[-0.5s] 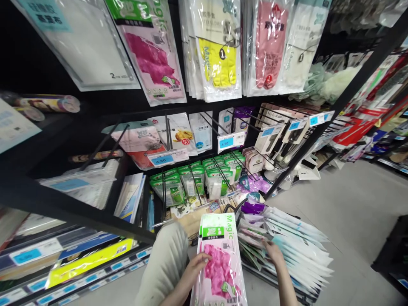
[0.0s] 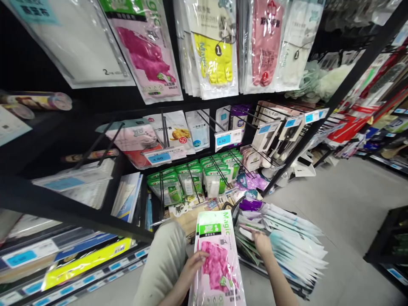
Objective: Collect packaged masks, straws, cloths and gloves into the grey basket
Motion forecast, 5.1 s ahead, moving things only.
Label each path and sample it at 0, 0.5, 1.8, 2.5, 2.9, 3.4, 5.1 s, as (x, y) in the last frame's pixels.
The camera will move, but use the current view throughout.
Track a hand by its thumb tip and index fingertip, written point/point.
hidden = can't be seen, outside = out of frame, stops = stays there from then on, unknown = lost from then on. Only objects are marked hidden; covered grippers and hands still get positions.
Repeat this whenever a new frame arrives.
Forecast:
pink and white glove pack with green label: hidden (250, 232) (217, 261) (213, 271) (212, 270) (251, 252) (263, 250)
right hand: (257, 237)/(253, 235) (252, 240)/(250, 237) (202, 287)/(202, 276) outside/(225, 291) outside/(209, 299) (274, 278)/(263, 258) (282, 256)/(275, 251)

